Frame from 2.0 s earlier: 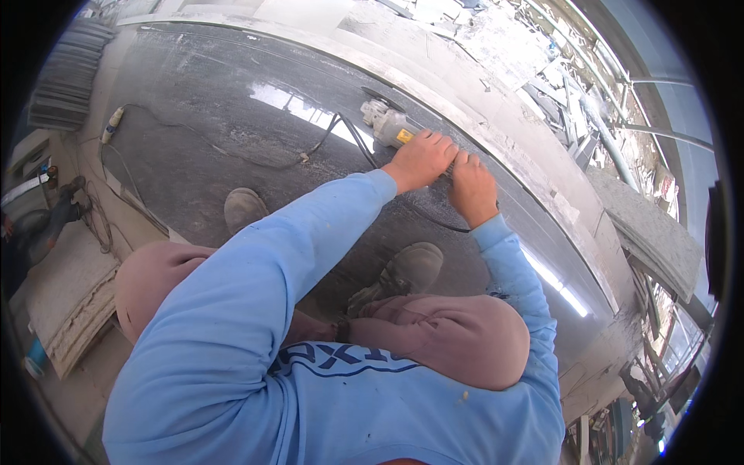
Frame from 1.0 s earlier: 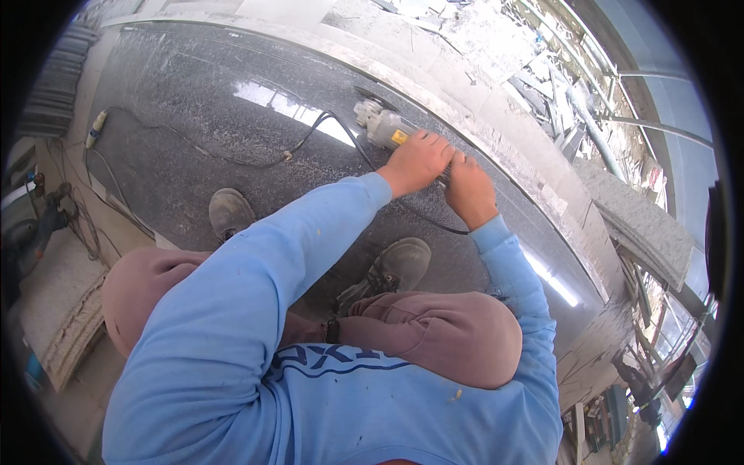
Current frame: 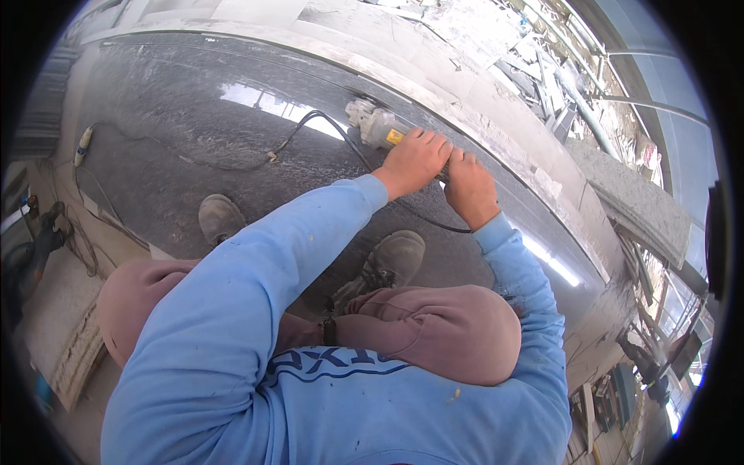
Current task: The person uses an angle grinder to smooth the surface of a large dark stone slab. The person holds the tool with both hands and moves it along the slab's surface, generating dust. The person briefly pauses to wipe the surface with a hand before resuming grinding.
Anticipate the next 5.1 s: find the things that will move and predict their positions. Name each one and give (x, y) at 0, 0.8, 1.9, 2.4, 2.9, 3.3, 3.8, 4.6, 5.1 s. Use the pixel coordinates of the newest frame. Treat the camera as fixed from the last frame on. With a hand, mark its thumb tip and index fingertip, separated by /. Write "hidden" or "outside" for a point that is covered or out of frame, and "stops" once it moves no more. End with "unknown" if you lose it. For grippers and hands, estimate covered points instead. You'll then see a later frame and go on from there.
left hand: (439, 157)/(441, 153) (434, 158)/(442, 150) (431, 162)/(443, 152) (417, 157)/(433, 145) (420, 161)/(436, 148) (428, 163)/(444, 151) stops
right hand: (456, 175)/(456, 162) (453, 180)/(456, 163) (455, 174)/(456, 162) (444, 166)/(445, 154) (447, 166)/(448, 156) (455, 176)/(455, 161) (451, 169)/(452, 159) (459, 176)/(458, 163) (456, 174)/(456, 162)

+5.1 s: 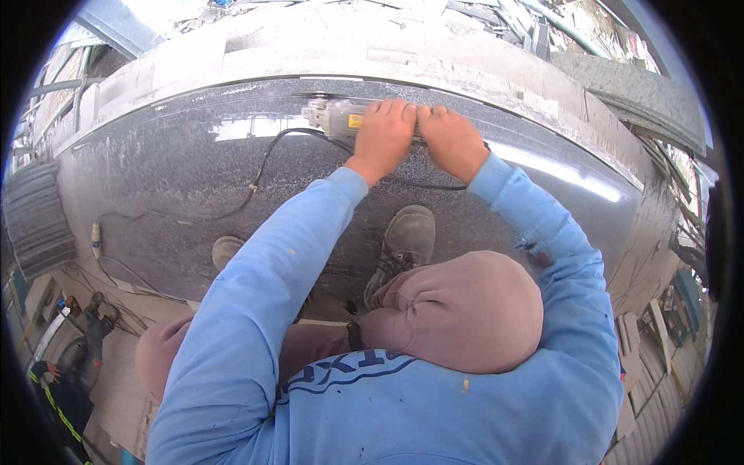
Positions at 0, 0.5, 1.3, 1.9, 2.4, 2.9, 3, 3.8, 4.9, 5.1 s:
left hand: (403, 132)/(412, 114) (401, 131)/(407, 116) (404, 136)/(412, 120) (419, 129)/(426, 117) (398, 128)/(404, 115) (415, 133)/(422, 119) (409, 134)/(417, 117) (414, 130)/(421, 118) (404, 127)/(409, 115) (418, 134)/(425, 117)

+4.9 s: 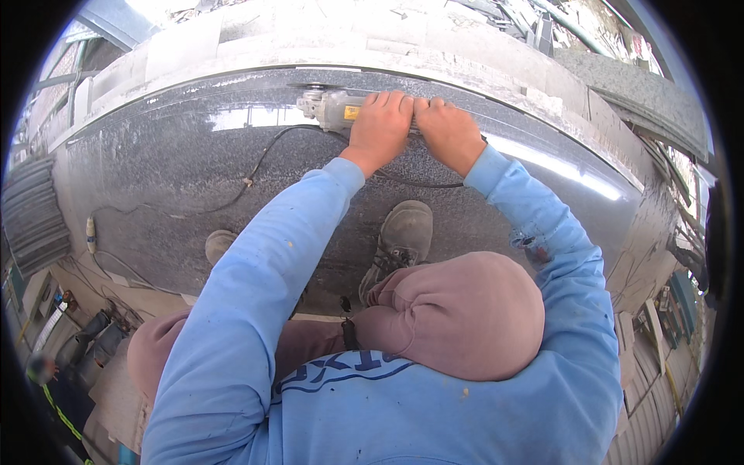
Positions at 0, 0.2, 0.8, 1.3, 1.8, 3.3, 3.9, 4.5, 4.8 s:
grey angle grinder with yellow label: (351, 110) (368, 113) (355, 110) (377, 115) (359, 111) (360, 111) (378, 115) (380, 115) (371, 113)
left hand: (403, 120)/(409, 108) (418, 128)/(426, 111) (405, 122)/(413, 107) (427, 129)/(435, 114) (409, 123)/(418, 108) (413, 119)/(417, 110) (426, 132)/(435, 114) (430, 132)/(439, 114) (419, 131)/(428, 112)
right hand: (432, 123)/(427, 112) (449, 129)/(444, 116) (437, 123)/(431, 112) (461, 132)/(456, 121) (439, 124)/(437, 113) (438, 123)/(436, 114) (458, 130)/(455, 120) (461, 132)/(459, 120) (450, 127)/(447, 118)

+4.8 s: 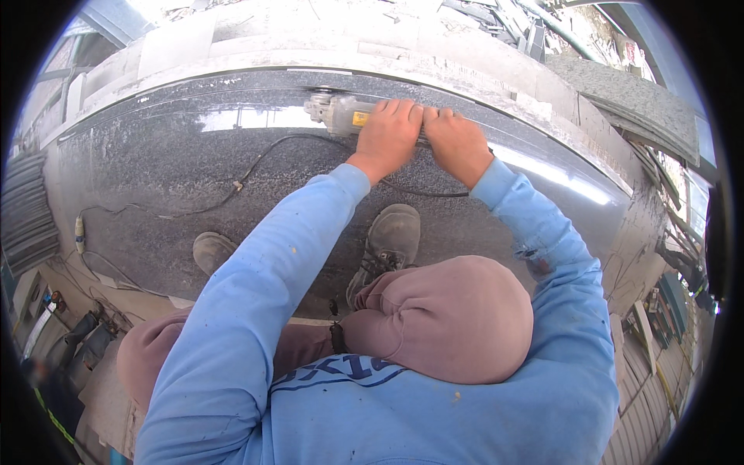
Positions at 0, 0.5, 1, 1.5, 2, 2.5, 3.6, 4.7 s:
grey angle grinder with yellow label: (360, 116) (372, 118) (356, 116) (375, 119) (362, 117) (370, 118) (238, 79) (402, 6)
left hand: (408, 134)/(417, 115) (422, 133)/(431, 118) (404, 133)/(414, 114) (423, 138)/(434, 119) (412, 127)/(419, 116) (420, 131)/(429, 119) (258, 91)/(285, 65) (386, 43)/outside
right hand: (439, 131)/(436, 121) (454, 138)/(450, 125) (433, 129)/(432, 120) (455, 137)/(453, 126) (439, 132)/(437, 120) (449, 134)/(447, 124) (498, 157)/(519, 147) (537, 230)/(549, 239)

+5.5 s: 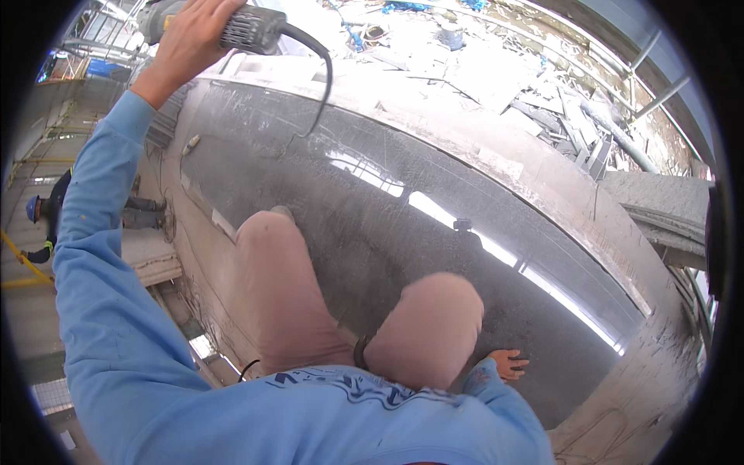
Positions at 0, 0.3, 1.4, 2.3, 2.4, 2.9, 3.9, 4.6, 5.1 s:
grey angle grinder with yellow label: (209, 23) (270, 23) (308, 132) (349, 129) (347, 125) (351, 119) (389, 98) (403, 66) (394, 101)
black power cord with plug: (298, 136) (298, 136) (298, 136) (298, 136) (298, 136) (298, 136) (299, 149) (408, 239) (401, 241)
left hand: (235, 28)/outside (303, 35)/(299, 2) (331, 145)/(336, 120) (380, 141)/(379, 138) (376, 141)/(374, 138) (381, 135)/(383, 129) (318, 144)/(312, 158) (396, 270)/(399, 263) (392, 208)/(387, 208)
right hand: (518, 345)/(530, 357) (518, 350)/(529, 363) (554, 223)/(555, 221) (379, 164)/(390, 147) (378, 164)/(387, 150) (380, 157)/(388, 140) (403, 137)/(413, 133) (415, 113)/(427, 111) (406, 141)/(420, 135)

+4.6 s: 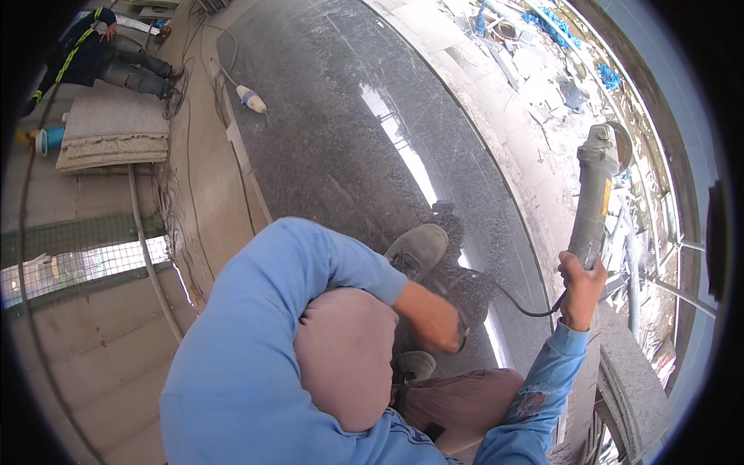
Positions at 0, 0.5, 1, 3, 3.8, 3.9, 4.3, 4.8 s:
grey angle grinder with yellow label: (593, 198) (552, 207) (495, 202) (461, 171) (470, 178) (469, 177) (466, 168) (475, 185)
black power cord with plug: (460, 325) (453, 321) (442, 300) stops
left hand: (436, 350)/(442, 343) (470, 297)/(463, 288) (480, 237)/(504, 220) (474, 203)/(490, 198) (489, 209)/(499, 205) (487, 207)/(498, 203) (478, 200)/(495, 196) (490, 217)/(503, 213)
right hand: (566, 255)/(571, 254) (535, 263)/(545, 259) (492, 258)/(507, 255) (476, 229)/(493, 211) (491, 235)/(501, 219) (488, 233)/(500, 216) (485, 223)/(494, 208) (491, 243)/(504, 228)

